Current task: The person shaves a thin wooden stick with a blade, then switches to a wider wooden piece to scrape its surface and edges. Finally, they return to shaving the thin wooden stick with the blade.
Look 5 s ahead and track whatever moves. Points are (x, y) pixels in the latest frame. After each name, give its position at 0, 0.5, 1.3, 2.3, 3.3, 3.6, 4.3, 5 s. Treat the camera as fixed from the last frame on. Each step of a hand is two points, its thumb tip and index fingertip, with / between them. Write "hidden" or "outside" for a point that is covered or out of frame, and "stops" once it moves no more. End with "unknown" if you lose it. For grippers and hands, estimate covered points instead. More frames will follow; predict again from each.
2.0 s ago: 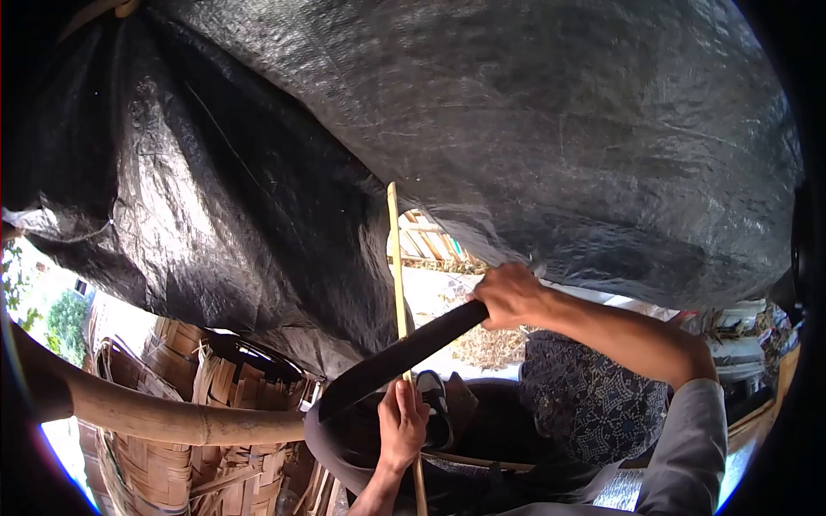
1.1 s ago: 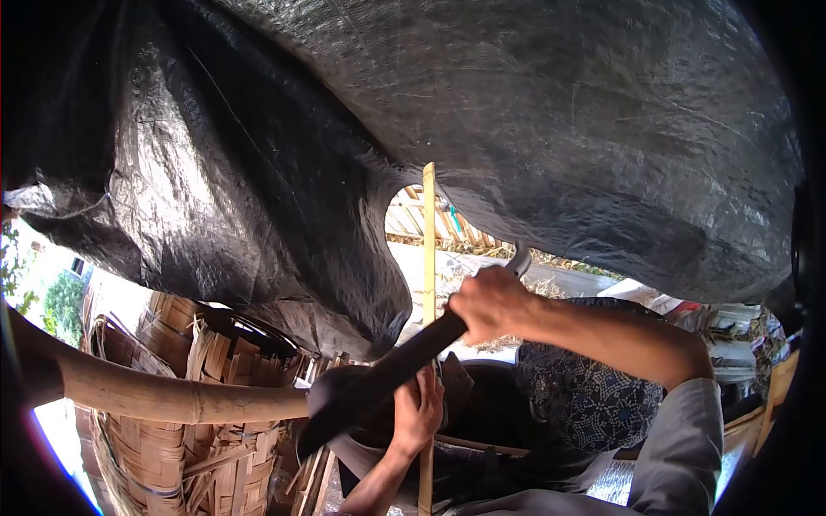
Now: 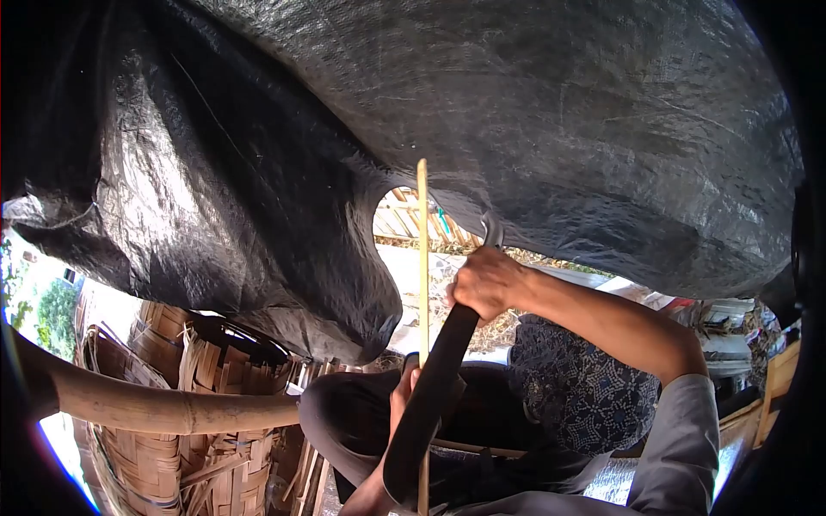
flat bamboo strip: (423, 335) (417, 320) (412, 343) (423, 321) (410, 329) (408, 332) (390, 324) (412, 335)
dark-bladed machete: (441, 365) (423, 346) (417, 220) (439, 332) (426, 377) (416, 374) (395, 342) (433, 357)
left hand: (440, 384)/(426, 368) (432, 389)/(429, 379) (404, 371)/(419, 392) (422, 382)/(431, 386) (398, 360)/(417, 373) (399, 360)/(418, 378) (385, 356)/(405, 379) (405, 354)/(423, 371)
right hand: (471, 309)/(461, 299) (466, 289)/(469, 279) (474, 266)/(479, 264) (482, 271)/(481, 260) (461, 324)/(460, 310) (457, 315)/(457, 304) (473, 322)/(471, 316) (459, 298)/(461, 287)

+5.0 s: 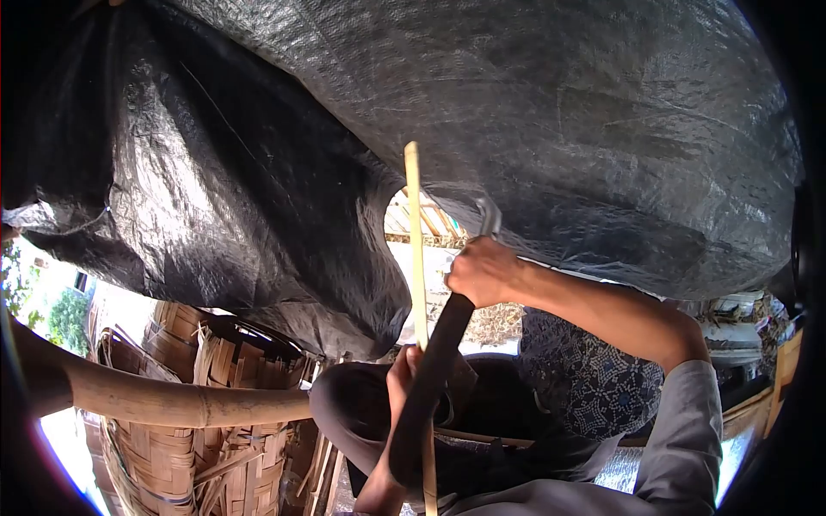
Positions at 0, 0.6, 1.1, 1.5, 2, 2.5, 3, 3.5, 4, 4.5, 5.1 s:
flat bamboo strip: (421, 329) (406, 313) (429, 329) (426, 328) (415, 329) (417, 332) (417, 328) (422, 322) (428, 327) (426, 332) (427, 326)
dark-bladed machete: (441, 351) (406, 329) (409, 280) (413, 308) (409, 268) (406, 243) (406, 209) (403, 229) (402, 287) (418, 248) (411, 233)
right hand: (466, 294)/(468, 283) (462, 294)/(464, 286) (468, 252)/(469, 245) (474, 267)/(471, 259) (479, 269)/(475, 263) (466, 261)/(467, 253) (463, 254)/(470, 249) (466, 249)/(467, 245) (477, 259)/(472, 252) (482, 262)/(478, 251) (475, 258)/(478, 248)

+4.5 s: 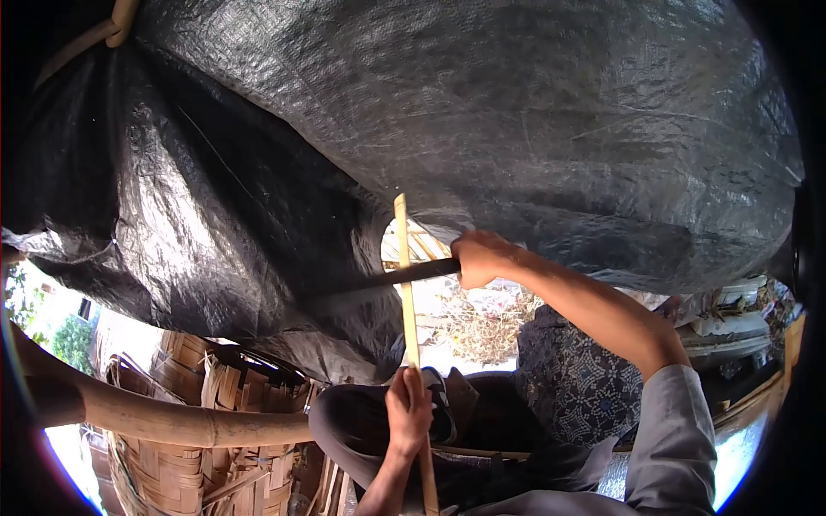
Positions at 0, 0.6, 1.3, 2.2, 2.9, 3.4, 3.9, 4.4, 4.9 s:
flat bamboo strip: (412, 352) (413, 346) (421, 343) (422, 343) (439, 358) (438, 370) (383, 332) (373, 295) (411, 262)
dark-bladed machete: (403, 275) (395, 261) (408, 205) (432, 269) (458, 216) (560, 175) (395, 280) (405, 267) (412, 321)
left hand: (413, 369)/(425, 388) (409, 372)/(424, 392) (416, 374)/(431, 393) (414, 369)/(433, 388) (447, 394)/(452, 397) (441, 398)/(452, 402) (396, 344)/(404, 341) (369, 266)/(379, 289) (407, 263)/(424, 279)
right hand: (464, 284)/(461, 274) (456, 281)/(460, 271) (462, 256)/(466, 253) (482, 263)/(480, 251) (513, 245)/(533, 252) (573, 241)/(598, 278) (474, 282)/(463, 249) (459, 258)/(450, 237) (457, 270)/(438, 253)

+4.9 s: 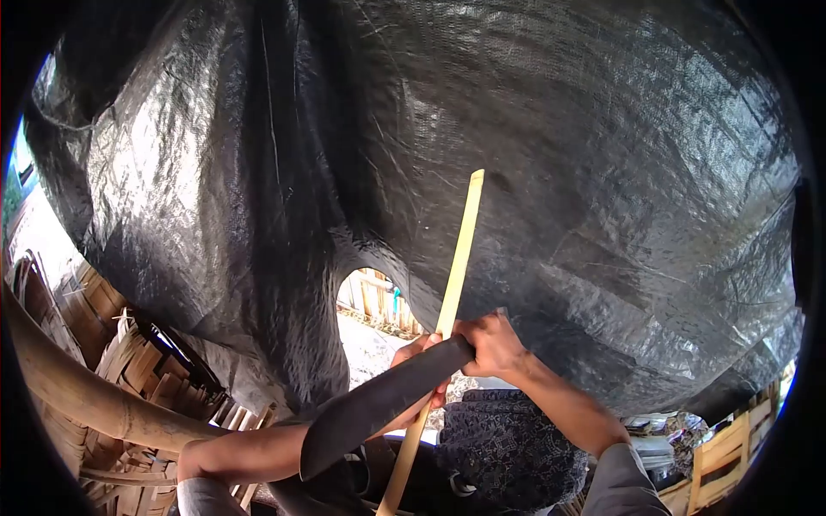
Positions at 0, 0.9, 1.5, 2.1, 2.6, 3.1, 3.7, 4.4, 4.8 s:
flat bamboo strip: (441, 335) (430, 347) (424, 350) (399, 360) (391, 370) (383, 384) (427, 401) (415, 423) (424, 413)
dark-bladed machete: (403, 387) (433, 301) (446, 283) (454, 283) (507, 331) (542, 269) (535, 257) (405, 402) (396, 402)
left hand: (439, 336)/(448, 355) (422, 339)/(435, 369) (422, 339)/(428, 369) (404, 325)/(412, 349) (403, 329)/(403, 338) (402, 354)/(400, 359) (414, 411)/(418, 410) (411, 425)/(416, 430) (429, 427)/(422, 422)
right hand: (463, 352)/(451, 332) (469, 341)/(467, 332) (474, 329)/(475, 326) (481, 318)/(497, 330) (523, 343)/(537, 364) (541, 313)/(548, 338) (517, 298)/(514, 327) (471, 381)/(467, 360) (474, 381)/(466, 360)

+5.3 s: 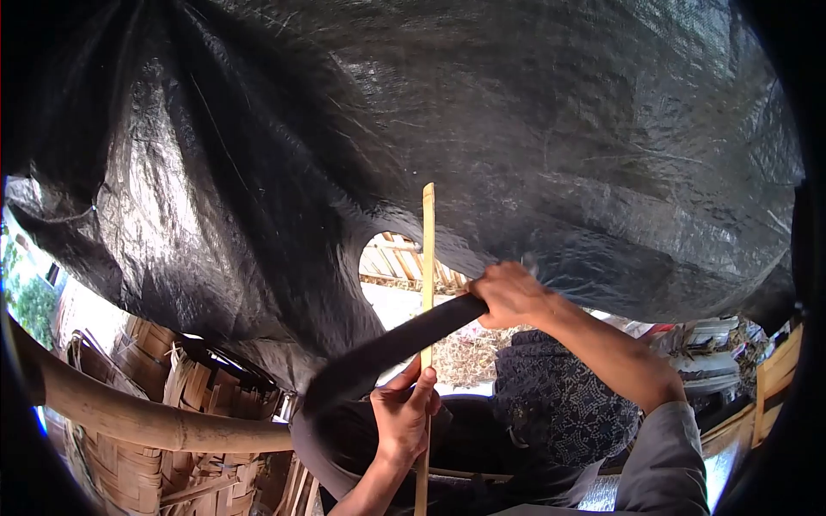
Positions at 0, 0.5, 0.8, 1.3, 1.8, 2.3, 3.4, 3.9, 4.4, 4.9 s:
flat bamboo strip: (426, 353) (427, 357) (428, 353) (435, 357) (433, 359) (433, 362) (435, 357) (437, 359) (433, 364) (478, 394)
dark-bladed machete: (416, 335) (420, 337) (408, 319) (413, 345) (421, 298) (423, 252) (431, 247) (438, 255) (490, 221) (553, 235)
left hand: (435, 370)/(429, 354) (435, 370)/(428, 354) (434, 366)/(428, 351) (445, 369)/(437, 355) (441, 370)/(434, 356) (440, 370)/(434, 357) (437, 368)/(443, 366) (441, 372)/(446, 365) (437, 373)/(437, 363) (484, 420)/(472, 386)
right hand: (478, 305)/(475, 293) (479, 312)/(475, 300) (475, 316)/(474, 304) (473, 316)/(473, 308) (472, 300)/(477, 296) (477, 294)/(483, 290) (488, 285)/(489, 278) (489, 274)/(497, 272) (504, 246)/(523, 270) (579, 289)/(596, 313)

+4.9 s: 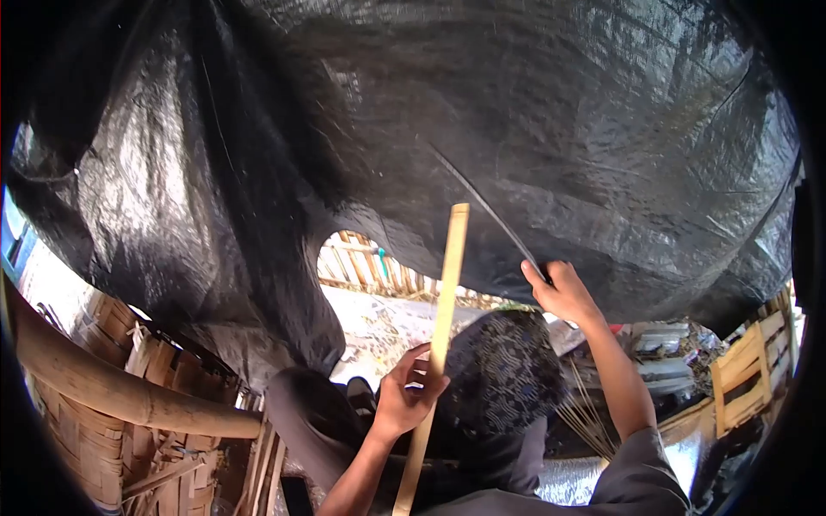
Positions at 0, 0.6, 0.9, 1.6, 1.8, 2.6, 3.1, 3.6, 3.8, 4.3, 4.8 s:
flat bamboo strip: (438, 357) (452, 401) (470, 357) (460, 388) (469, 373) (483, 374) (481, 365) (485, 355) (482, 363) stops
dark-bladed machete: (501, 223) (462, 328) (436, 370) (455, 355) (450, 387) (449, 395) (459, 423) (476, 367) (462, 404) (492, 360) (485, 342)
left hand: (445, 382)/(432, 350) (442, 438)/(443, 457) (465, 390)/(465, 402) (444, 441)/(446, 457) (450, 420)/(454, 444) (462, 416)/(470, 443) (455, 415)/(458, 444) stops
right hand: (523, 267)/(539, 289) (488, 361)/(512, 349) (470, 385)/(499, 360) (487, 392)/(507, 377) (485, 415)/(508, 395) (494, 410)/(511, 384) (496, 418)/(513, 389) (509, 390)/(520, 385) (507, 406)/(526, 398) (515, 386)/(536, 381) (513, 377)/(531, 377)

